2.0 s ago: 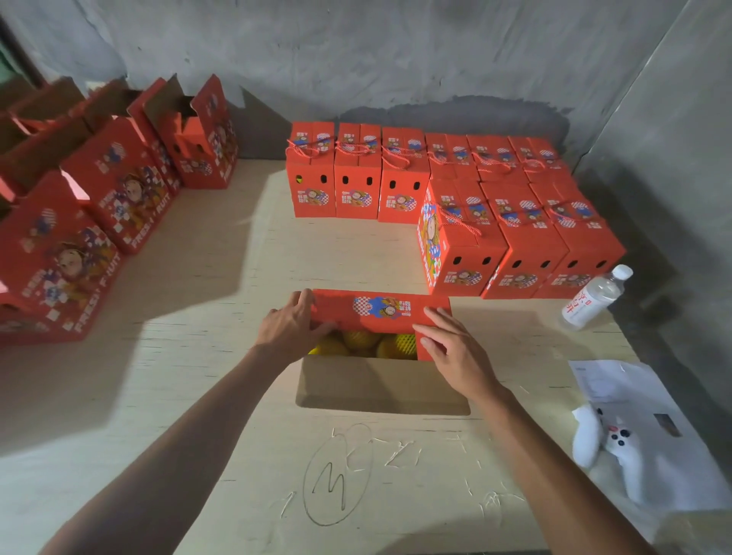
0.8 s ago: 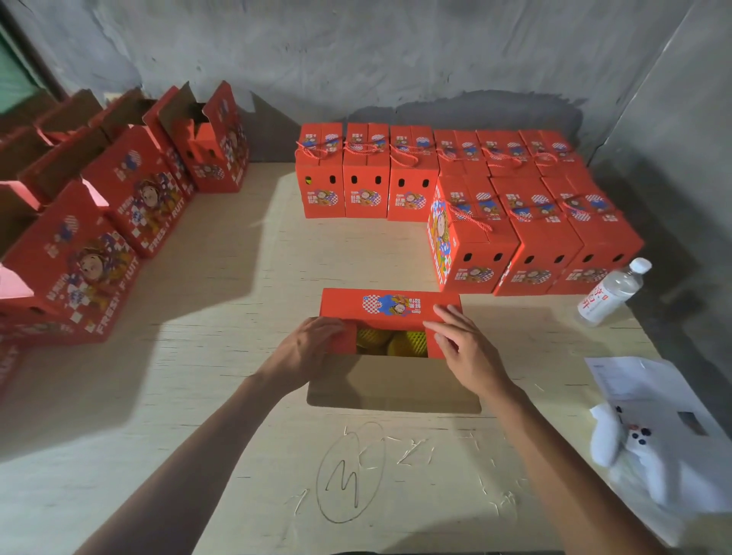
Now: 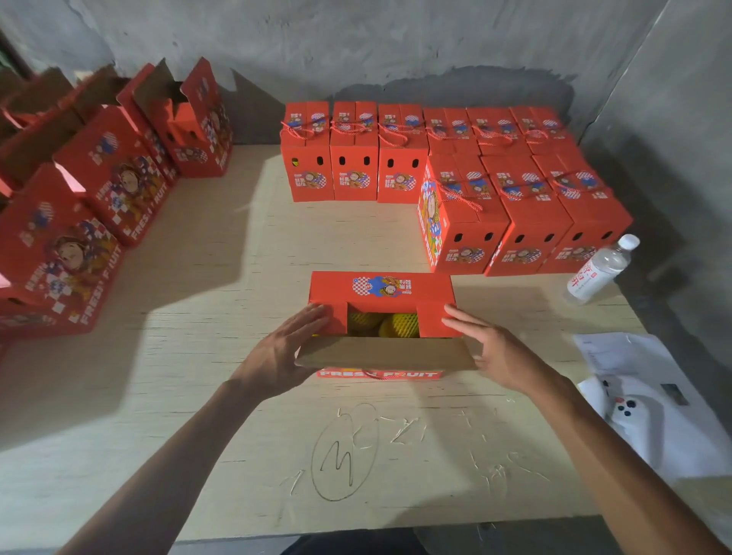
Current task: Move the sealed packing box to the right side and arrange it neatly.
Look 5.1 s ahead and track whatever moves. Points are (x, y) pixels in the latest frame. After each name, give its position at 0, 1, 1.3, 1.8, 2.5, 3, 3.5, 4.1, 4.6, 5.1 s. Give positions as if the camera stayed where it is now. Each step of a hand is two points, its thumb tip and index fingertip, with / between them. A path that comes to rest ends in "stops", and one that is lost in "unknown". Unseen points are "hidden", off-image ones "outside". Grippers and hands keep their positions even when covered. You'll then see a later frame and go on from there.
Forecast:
red fruit packing box: (381, 326) (380, 322) (381, 320) (382, 323) (382, 323) (380, 325) (377, 324) (385, 332) (338, 337) (336, 338)
left hand: (329, 357)/(327, 317) (354, 301)/(354, 293) (367, 296)/(362, 292) (363, 293)/(354, 306) (366, 294)/(358, 303) (372, 294)/(316, 285) (354, 294)/(318, 297) (341, 283)/(300, 289) (329, 277)/(308, 282) (307, 298)/(302, 327)
right hand: (455, 358)/(441, 320) (408, 302)/(410, 290) (397, 296)/(400, 290) (402, 292)/(412, 305) (400, 294)/(408, 296) (401, 293)/(423, 272) (397, 299)/(429, 269) (408, 290)/(447, 315) (368, 293)/(369, 324) (350, 299)/(362, 310)

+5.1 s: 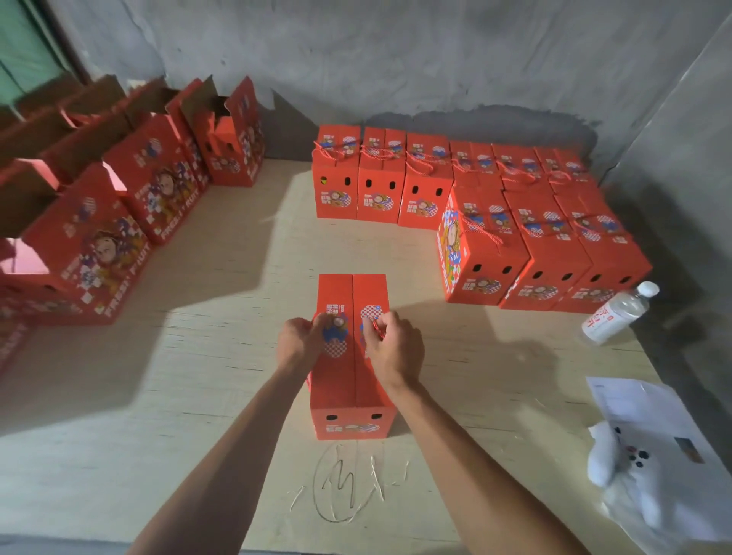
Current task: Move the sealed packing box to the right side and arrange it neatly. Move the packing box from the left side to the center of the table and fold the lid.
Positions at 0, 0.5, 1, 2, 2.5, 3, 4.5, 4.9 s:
red fruit packing box: (352, 355) (352, 357) (357, 354) (424, 257) (422, 263) (422, 243) (427, 238) (427, 238)
red fruit packing box: (74, 249) (74, 249) (74, 249) (74, 249) (74, 249) (74, 249) (74, 249) outside
left hand: (328, 313)/(320, 341) (337, 264)/(336, 286) (350, 273)/(340, 248) (441, 217)/(419, 191) (440, 219)/(429, 202) (435, 219)/(437, 200) (22, 271)/outside (47, 276)/(24, 233)
right hand: (370, 318)/(381, 330) (327, 297)/(320, 323) (355, 243)/(359, 262) (435, 148)/(434, 156) (430, 162)/(428, 173) (427, 183)/(430, 191) outside/(47, 234) (30, 243)/(58, 236)

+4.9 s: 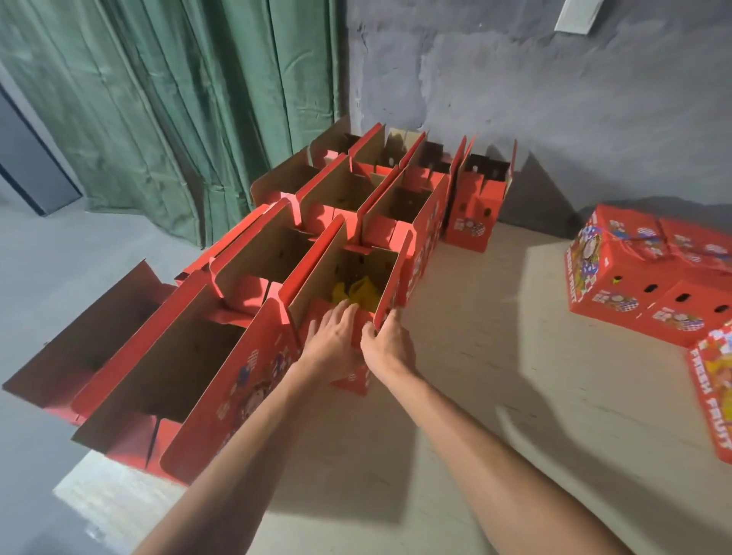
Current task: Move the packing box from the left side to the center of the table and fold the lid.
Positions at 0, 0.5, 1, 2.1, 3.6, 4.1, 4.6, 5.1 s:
red fruit packing box: (349, 303) (362, 313) (463, 384) outside outside outside outside outside
left hand: (370, 356)/(353, 300) (394, 354)/(367, 319) (578, 428)/(539, 409) outside outside outside outside outside
right hand: (369, 320)/(384, 313) (407, 327)/(404, 331) (581, 386)/(569, 388) outside outside outside outside outside

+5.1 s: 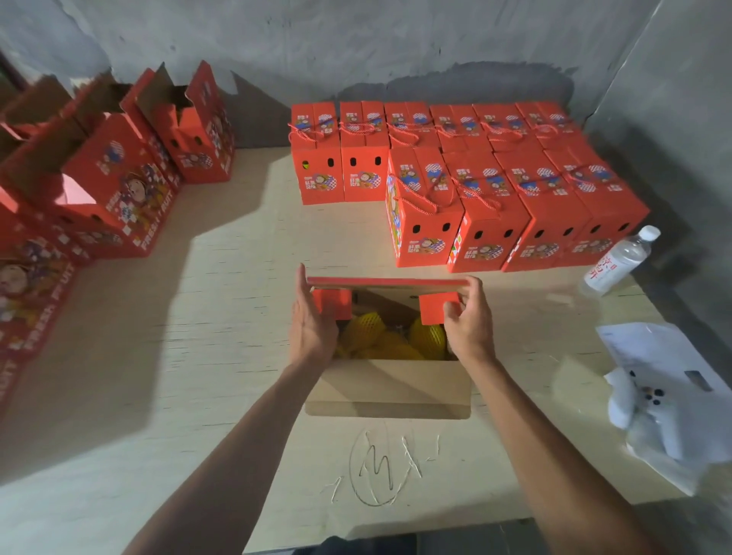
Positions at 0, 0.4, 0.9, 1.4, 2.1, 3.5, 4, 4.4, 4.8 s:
left hand: (330, 297)/(303, 266) (364, 334)/(346, 299) (356, 322)/(343, 298) (356, 320)/(343, 298) (312, 308)/(300, 302) (345, 334)/(313, 304) (366, 324)/(362, 318) (366, 322)/(361, 325) (366, 313)/(358, 325)
right hand: (447, 302)/(459, 275) (413, 337)/(434, 295) (424, 326)/(437, 298) (442, 309)/(439, 315) (435, 330)/(426, 309) (444, 337)/(462, 295) (428, 321)/(434, 315) (439, 315)/(439, 322) (436, 311)/(438, 319)

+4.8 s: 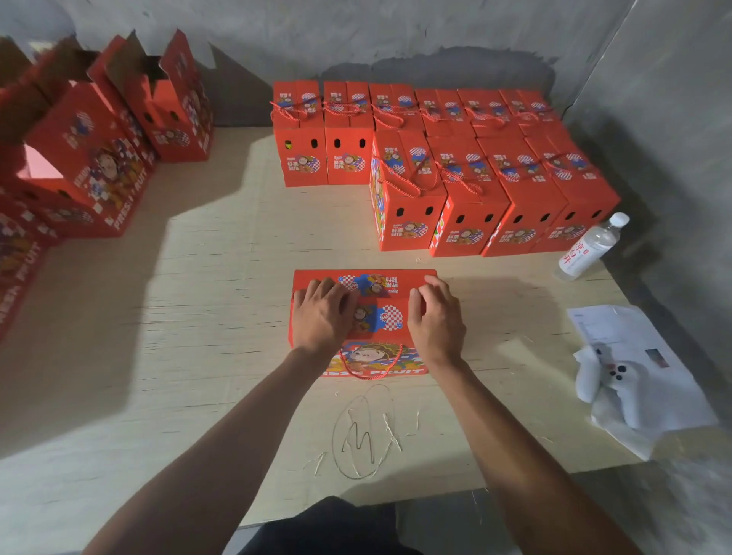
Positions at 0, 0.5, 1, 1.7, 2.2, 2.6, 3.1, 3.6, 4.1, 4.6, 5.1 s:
red fruit packing box: (366, 323) (366, 323) (367, 325) (355, 325) (309, 342) (309, 340) (307, 344) (312, 343) (308, 279) (341, 217) (363, 207)
left hand: (350, 293)/(341, 304) (357, 292)/(295, 290) (338, 291)/(299, 284) (318, 274)/(289, 263) (287, 295)/(266, 310) (257, 314)/(252, 346) (218, 279)/(247, 275) (227, 273)/(246, 258) (277, 215)/(280, 205) (337, 174)/(294, 142) (352, 179)/(330, 160)
right hand: (418, 290)/(420, 298) (415, 291)/(438, 276) (414, 291)/(439, 277) (388, 293)/(426, 288) (329, 315)/(358, 347) (321, 319)/(331, 319) (242, 291)/(242, 306) (248, 256)/(253, 280) (264, 161)/(259, 187) (310, 73)/(298, 87) (342, 100)/(337, 117)

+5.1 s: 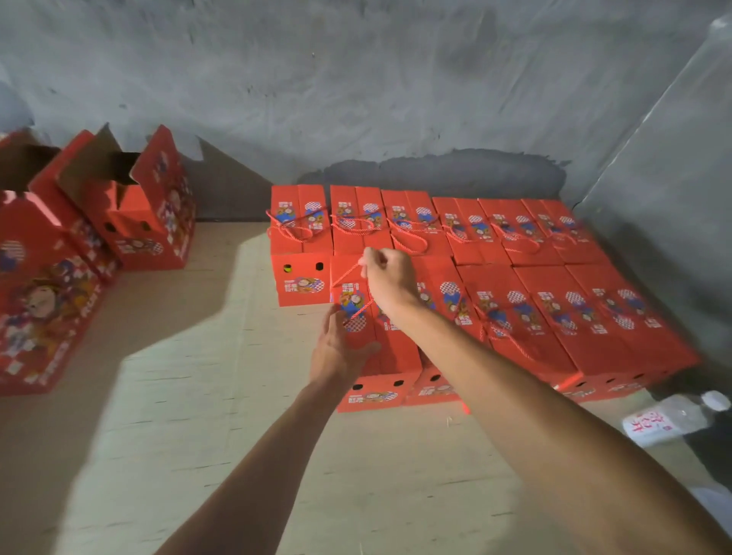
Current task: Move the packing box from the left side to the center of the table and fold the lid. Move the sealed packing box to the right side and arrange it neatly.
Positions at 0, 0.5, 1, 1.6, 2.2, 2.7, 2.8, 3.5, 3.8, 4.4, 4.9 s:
red fruit packing box: (375, 334) (371, 337) (385, 312) stops
red fruit packing box: (143, 204) (143, 204) (143, 204) (143, 204) (143, 204) (143, 204) (146, 208) (152, 223) (148, 252) (223, 395) (388, 530)
left hand: (377, 345)/(347, 312) (364, 327)/(357, 303) (358, 414)/(380, 386) outside outside (110, 214)/(94, 176) (129, 220)/(104, 173) (143, 243)/(135, 201) (122, 283)/(120, 224) outside/(184, 432) outside
right hand: (371, 252)/(362, 272) (365, 273)/(368, 292) (354, 393)/(358, 357) outside/(33, 446) outside/(32, 219) (111, 185)/(134, 183) (124, 187)/(147, 181) (147, 189)/(161, 208) (136, 213)/(141, 237) (218, 453)/(222, 499) outside

